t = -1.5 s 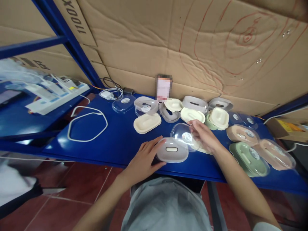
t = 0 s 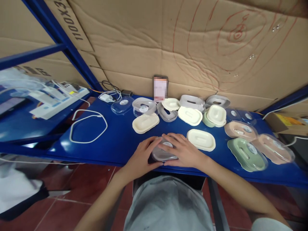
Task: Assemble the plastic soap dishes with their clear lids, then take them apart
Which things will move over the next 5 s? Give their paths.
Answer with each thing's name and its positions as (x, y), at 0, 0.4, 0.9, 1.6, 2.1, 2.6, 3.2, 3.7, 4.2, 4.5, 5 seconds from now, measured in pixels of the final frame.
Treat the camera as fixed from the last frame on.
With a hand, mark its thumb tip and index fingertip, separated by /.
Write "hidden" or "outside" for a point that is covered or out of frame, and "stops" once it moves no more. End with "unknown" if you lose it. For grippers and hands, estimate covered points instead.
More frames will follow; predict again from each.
clear lid with sticker: (165, 151) (147, 146) (120, 135) (120, 140) (120, 140) (120, 140) (120, 140) (120, 140) (120, 140) (117, 131) (109, 124)
grey slotted soap dish: (165, 153) (147, 148) (120, 137) (120, 142) (120, 142) (120, 142) (120, 142) (120, 142) (120, 142) (118, 133) (110, 126)
clear lid with sticker: (143, 111) (143, 111) (143, 111) (143, 111) (143, 111) (143, 111) (163, 125) (176, 134) (171, 134) (164, 140) (140, 145)
grey slotted soap dish: (167, 114) (167, 114) (167, 114) (185, 121) (172, 125) (163, 141) (170, 134) (172, 137) (168, 135) (163, 141) (140, 146)
cream soap dish tray: (201, 140) (201, 140) (201, 140) (175, 147) (163, 143) (163, 141) (171, 134) hidden hidden hidden hidden
left hand: (161, 161)/(162, 138) (142, 160)/(139, 141) (138, 150)/(138, 135) (167, 158)/(167, 158) (157, 153)/(158, 148) (149, 142)/(154, 135) (152, 123)/(149, 110) (173, 147)/(172, 128) (154, 142)/(159, 131) (127, 134)/(127, 125) (141, 153)/(145, 143)
right hand: (164, 164)/(157, 144) (180, 139)/(177, 132) (173, 126)/(170, 120) (197, 117)/(197, 113) (179, 138)/(174, 131) (171, 154)/(165, 146) (176, 145)/(169, 136) (175, 147)/(172, 127) (175, 146)/(169, 132) (170, 150)/(163, 138) (158, 124)/(152, 121)

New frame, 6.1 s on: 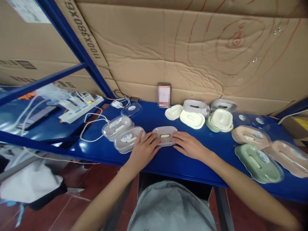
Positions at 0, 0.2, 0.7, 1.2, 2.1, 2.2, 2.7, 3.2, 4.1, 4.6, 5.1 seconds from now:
clear lid with sticker: (131, 110) (131, 110) (146, 110) (170, 135) (153, 115) (145, 111) (139, 110) stops
grey slotted soap dish: (165, 136) (166, 137) (169, 138) (171, 138) (153, 117) (145, 113) (139, 111) stops
cream soap dish tray: (193, 119) (193, 119) (193, 119) (193, 119) (193, 119) (192, 118) (177, 147) (174, 145) (169, 143) (170, 143) hidden
grey slotted soap dish: (195, 107) (195, 107) (195, 107) (195, 107) (195, 107) (195, 107) (190, 116) (172, 143) stops
clear lid with sticker: hidden hidden hidden hidden hidden hidden hidden (205, 120) (205, 120) (199, 120) (172, 137)
left hand: (158, 145)/(161, 141) (151, 129)/(151, 124) (149, 116)/(148, 109) (168, 143)/(175, 134) (150, 121)/(151, 113) (151, 117)/(149, 108) (173, 157)/(176, 145) (170, 155)/(171, 141) (167, 153)/(170, 148) (167, 153)/(171, 146) (167, 153)/(170, 140)
right hand: (175, 145)/(169, 141) (176, 147)/(171, 144) (178, 148)/(172, 142) (178, 148)/(174, 132) (185, 136)/(183, 125) (187, 133)/(187, 123) (191, 130)/(187, 122) (176, 153)/(171, 148) (192, 137)/(185, 130) (204, 123)/(206, 119) (183, 137)/(185, 131)

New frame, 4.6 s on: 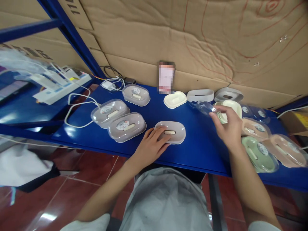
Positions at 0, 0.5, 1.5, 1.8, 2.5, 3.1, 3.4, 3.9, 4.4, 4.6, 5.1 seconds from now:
grey slotted soap dish: (170, 132) (172, 133) (170, 130) (138, 93) (158, 114) (155, 111) stops
clear lid with sticker: (207, 109) (174, 127) (170, 128) (137, 90) (158, 111) (155, 109) stops
cream soap dish tray: (175, 99) (175, 99) (175, 99) (175, 99) (175, 99) (175, 99) (175, 99) (175, 99) (175, 99) (175, 99) (187, 116)
grey slotted soap dish: (200, 96) (200, 96) (200, 96) (200, 96) (200, 96) (201, 106) (195, 111) (187, 123) (191, 128) (186, 132) (186, 145)
left hand: (167, 143)/(171, 136) (167, 143)/(172, 130) (165, 138)/(168, 120) (138, 102)/(135, 85) (155, 123)/(164, 111) (182, 124)/(186, 115) (189, 130)/(191, 109) (183, 122)/(184, 110) (174, 129)/(183, 128) (180, 131)/(179, 130) (184, 157)/(180, 140)
right hand: (211, 113)/(213, 109) (186, 127)/(188, 121) (184, 135)/(180, 119) (184, 133)/(180, 121) (189, 125)/(185, 122) (192, 112)/(190, 107) (196, 113)/(194, 109) (189, 129)/(185, 116) (198, 117)/(192, 116) (195, 110)/(188, 105) (189, 123)/(185, 121)

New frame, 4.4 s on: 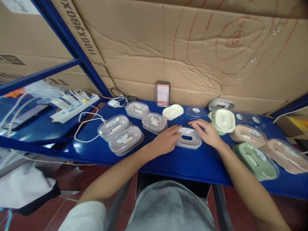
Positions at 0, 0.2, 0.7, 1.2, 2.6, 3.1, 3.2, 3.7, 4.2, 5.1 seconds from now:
cream soap dish tray: (173, 112) (173, 112) (184, 125) (187, 127) (184, 131) (183, 136) (183, 136) hidden hidden hidden
grey slotted soap dish: (188, 137) (184, 141) (184, 153) (188, 139) (184, 131) (183, 136) (183, 137) (180, 131) (179, 129) (188, 114)
clear lid with sticker: (196, 112) (196, 112) (196, 112) (196, 112) (196, 112) (192, 119) (192, 119) (180, 128) (179, 126) (188, 112)
left hand: (173, 139)/(181, 137) (178, 140)/(177, 139) (183, 166)/(179, 150) (183, 154)/(187, 140) (181, 142)/(180, 135) (179, 145)/(178, 139) (179, 144)/(178, 139) (180, 137)/(181, 125) (176, 135)/(179, 125) (178, 133)/(181, 128)
right hand: (193, 126)/(188, 126) (191, 120)/(185, 116) (187, 132)/(183, 131) (194, 127)/(190, 121) (193, 125)/(190, 117) (193, 126)/(191, 117) (192, 126)/(191, 117) (183, 136)/(181, 125) (185, 135)/(179, 125) (194, 121)/(193, 109)

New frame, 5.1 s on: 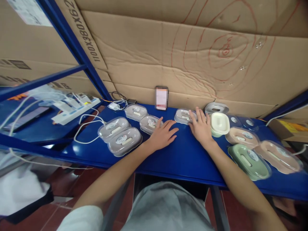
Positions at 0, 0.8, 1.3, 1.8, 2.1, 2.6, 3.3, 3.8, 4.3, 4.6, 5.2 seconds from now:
cream soap dish tray: (220, 123) (181, 138) (182, 139) hidden hidden hidden (181, 134) (180, 132) (182, 138) stops
green slotted soap dish: (215, 133) (215, 133) (214, 122) (182, 131) (179, 131) (177, 128) (182, 134) (180, 132) (183, 138) stops
clear lid with sticker: (234, 121) (234, 121) (234, 121) (234, 121) (234, 121) (234, 121) (234, 121) (234, 121) (231, 121) (230, 121) (222, 120)
cream soap dish tray: hidden (206, 121) (206, 121) (206, 121) (206, 121) (206, 121) (212, 123) (199, 130) stops
left hand: (175, 136)/(178, 131) (178, 143)/(181, 139) (176, 145)/(182, 137) (175, 142)/(179, 136) (175, 142)/(176, 135) (175, 136)/(176, 133) (176, 143)/(179, 140) (173, 139)/(176, 138) (177, 145)/(177, 143) stops
right hand: (191, 124)/(190, 113) (187, 143)/(184, 141) (207, 128)/(211, 127) (190, 141)/(180, 137) (189, 138)/(180, 137) (187, 135)/(180, 131) (207, 128)/(212, 123) (199, 127)/(197, 125) (215, 117)/(224, 108) (213, 122)/(220, 119) (211, 122)/(221, 117)

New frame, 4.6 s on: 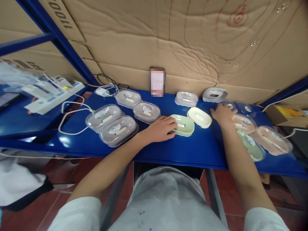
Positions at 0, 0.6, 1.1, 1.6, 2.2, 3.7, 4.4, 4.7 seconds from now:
green slotted soap dish: (181, 125) (182, 125) (182, 125) (180, 125) (180, 125) (174, 110) stops
clear lid with sticker: (230, 107) (221, 106) (221, 105) (207, 109) (180, 122) (174, 109) stops
cream soap dish tray: (200, 117) (200, 117) (200, 117) (200, 117) (200, 117) (196, 124) (187, 134) (189, 134)
grey slotted soap dish: (215, 95) (215, 95) (215, 95) (215, 95) (215, 95) (215, 95) (203, 104) (200, 111)
left hand: (175, 132)/(175, 131) (176, 132)/(175, 131) (175, 132)/(175, 131) (174, 130)/(180, 120) (176, 130)/(178, 121) (178, 128)/(183, 123) (183, 144)/(185, 139) (180, 138)/(187, 131)
right hand: (212, 108)/(219, 106) (210, 108)/(220, 104) (212, 103)/(220, 101) (202, 114)/(206, 107) (181, 131)/(175, 119) (193, 124)/(190, 119) (201, 110)/(203, 102) (199, 117)/(198, 111)

